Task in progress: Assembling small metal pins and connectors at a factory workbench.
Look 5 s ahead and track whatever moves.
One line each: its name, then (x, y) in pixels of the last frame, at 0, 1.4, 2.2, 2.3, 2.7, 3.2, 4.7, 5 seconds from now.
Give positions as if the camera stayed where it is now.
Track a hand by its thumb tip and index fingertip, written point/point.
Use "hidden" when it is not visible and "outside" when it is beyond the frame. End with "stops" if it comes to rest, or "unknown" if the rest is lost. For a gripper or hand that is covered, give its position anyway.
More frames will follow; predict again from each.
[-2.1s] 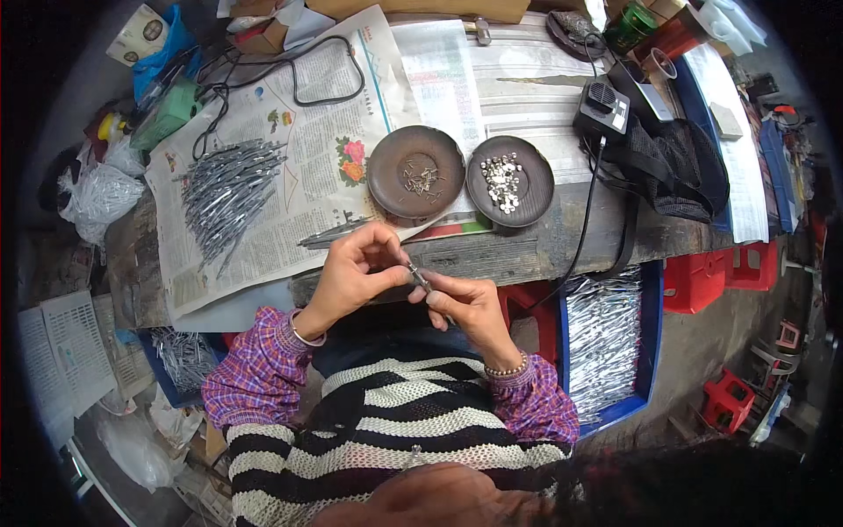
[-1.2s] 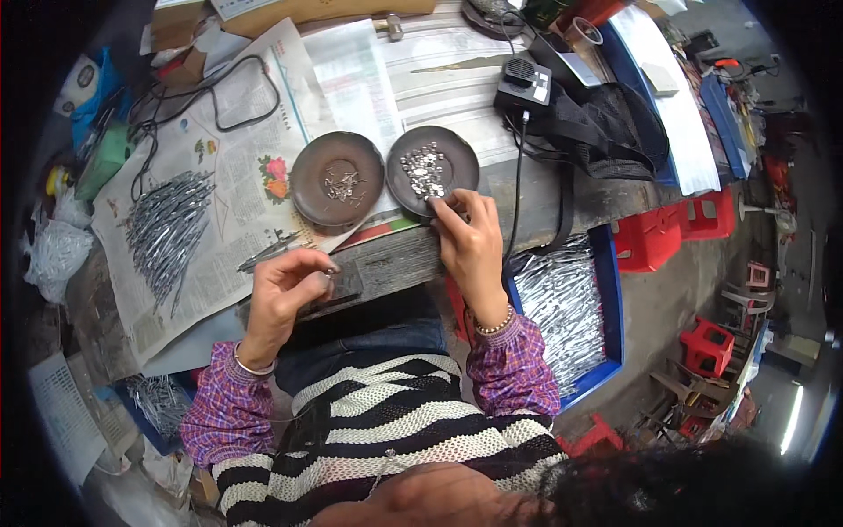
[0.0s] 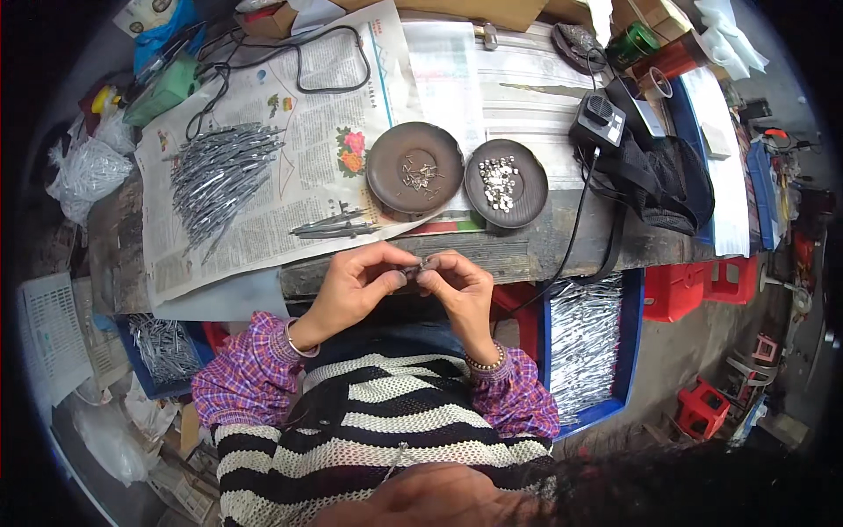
slim silver metal pin: (411, 270) (412, 269) (417, 273) (416, 273) (407, 272) (261, 277) (349, 274) (345, 265)
left hand: (402, 277)/(414, 264) (398, 277)/(411, 264) (403, 283)/(417, 268) (404, 283)/(418, 269) (391, 279)/(405, 265) (252, 284)/(255, 276) (336, 287)/(342, 269) (327, 268)/(335, 254)
right hand: (420, 274)/(423, 271) (421, 274)/(421, 266) (433, 271)/(437, 266) (429, 270)/(431, 272) (430, 268)/(423, 277) (346, 236)/(328, 215) (357, 279)/(361, 270) (363, 275)/(363, 266)

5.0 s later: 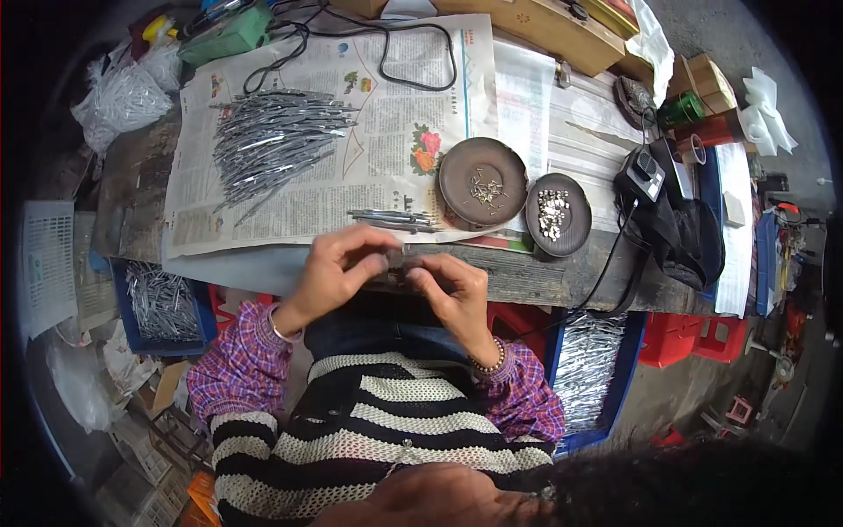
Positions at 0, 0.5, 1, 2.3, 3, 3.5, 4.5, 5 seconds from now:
slim silver metal pin: (398, 260) (394, 218) (385, 216) hidden hidden hidden hidden hidden
slim silver metal pin: (254, 207) (254, 207) (264, 203) (467, 279) (473, 273) (466, 275) (452, 275) (449, 282)
left hand: (380, 259)/(393, 247) (368, 219)/(370, 211) (253, 218)/(250, 210) (442, 216)/(470, 203) (444, 222)/(449, 216) (434, 270)/(443, 265) (435, 271)/(435, 254) (434, 284)/(446, 267)
right hand: (415, 273)/(415, 265) (428, 279)/(426, 273) (418, 280)/(418, 270) (466, 286)/(443, 276) (468, 288)/(455, 267) (464, 288)/(459, 264) (450, 292)/(450, 272) (452, 298)/(445, 284)

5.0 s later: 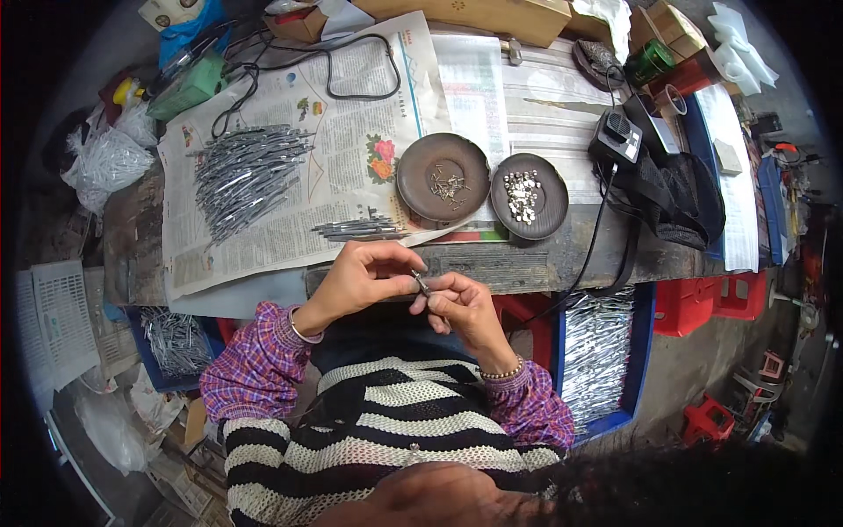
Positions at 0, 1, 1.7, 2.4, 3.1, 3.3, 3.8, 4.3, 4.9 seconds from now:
slim silver metal pin: (421, 283) (421, 286) (398, 289) (425, 271) (421, 279) (424, 279) (440, 282) (426, 275) (431, 274)
left hand: (410, 287)/(419, 268) (411, 283)/(417, 269) (395, 273)/(401, 267) (417, 278)/(423, 265) (410, 286)/(420, 271) (410, 286)/(422, 272) (423, 294)/(437, 281) (412, 281)/(426, 268) (415, 280)/(427, 268)
right hand: (431, 299)/(423, 286) (429, 299)/(422, 285) (494, 260)/(500, 244) (528, 247)/(534, 237) (431, 287)/(436, 281) (432, 286)/(437, 281) (441, 288)/(443, 280) (441, 274)/(432, 276) (444, 272)/(443, 265)

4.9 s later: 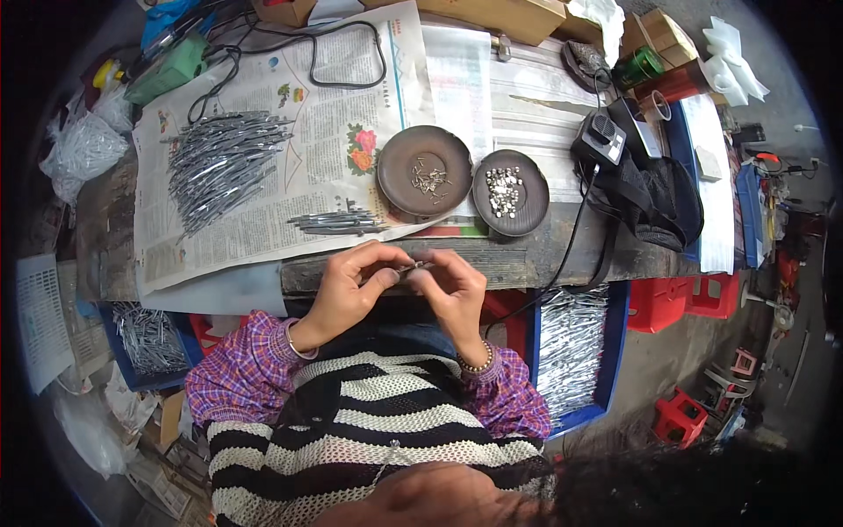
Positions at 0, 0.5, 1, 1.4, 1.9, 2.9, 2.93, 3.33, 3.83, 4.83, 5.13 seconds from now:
slim silver metal pin: (410, 269) (410, 270) (413, 274) (415, 273) (303, 277) (334, 267) (342, 271) (381, 283) (365, 247) (338, 233) (338, 233)
left hand: (393, 275)/(406, 263) (394, 278)/(408, 267) (400, 280)/(413, 268) (400, 280)/(411, 266) (302, 277)/(306, 272) (330, 259)/(330, 252) (336, 263)/(338, 254) (366, 291)/(377, 272) (352, 257)/(363, 243) (245, 212)/(248, 200) (242, 216)/(240, 209)
right hand: (422, 267)/(421, 260) (425, 274)/(427, 263) (426, 272)/(418, 288) (434, 273)/(435, 269) (432, 278)/(429, 278) (402, 285)/(403, 279) (399, 286)/(400, 279) (388, 286)/(392, 281) (390, 290)/(387, 291) (396, 291)/(393, 291) (380, 268)/(380, 251)

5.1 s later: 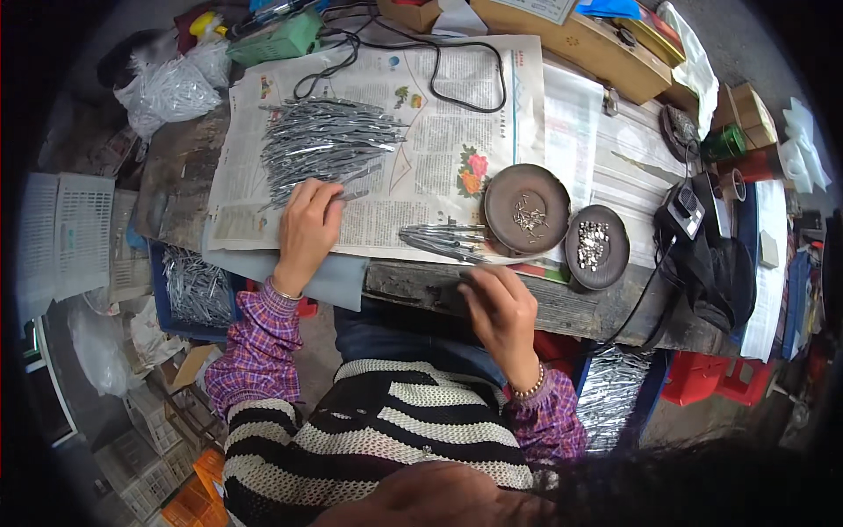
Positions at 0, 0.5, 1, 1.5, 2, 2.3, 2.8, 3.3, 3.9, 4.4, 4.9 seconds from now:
slim silver metal pin: (346, 196) (445, 292) (502, 305) (509, 302) (514, 299) (501, 297) (494, 296) (492, 305) (479, 289) (490, 287) (497, 294)
left hand: (338, 204)/(338, 196) (418, 276)/(429, 264) (488, 236)/(512, 213) (491, 246)/(504, 237) (489, 282)/(491, 273) (488, 293)/(486, 284) (483, 292)/(479, 283) (486, 301)/(488, 294) (478, 289)/(481, 279) (483, 293)/(486, 280) (486, 297)/(500, 285)
right hand: (468, 290)/(473, 275) (465, 276)/(443, 255) (501, 312)/(489, 285) (509, 315)/(500, 288) (515, 311)/(510, 283) (501, 315)/(504, 286) (495, 316)/(497, 293) (490, 327)/(488, 299) (580, 293)/(594, 274) (576, 291)/(586, 281) (506, 301)/(502, 297)

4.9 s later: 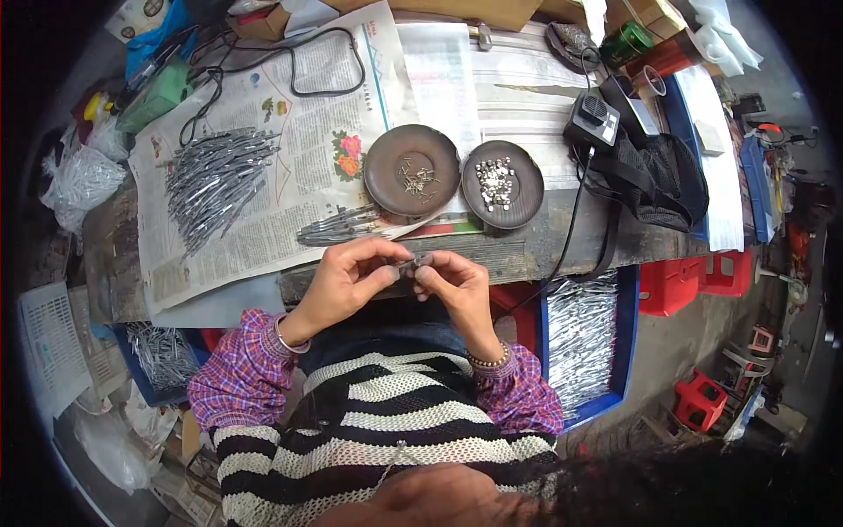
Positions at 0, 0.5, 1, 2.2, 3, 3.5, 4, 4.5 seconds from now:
right hand: (420, 269)/(415, 267) (418, 269)/(415, 262) (421, 278)/(422, 274) (426, 270)/(413, 274) (422, 272)/(414, 273) (424, 266)/(427, 254) (428, 267)/(427, 259) (428, 266)/(422, 277)

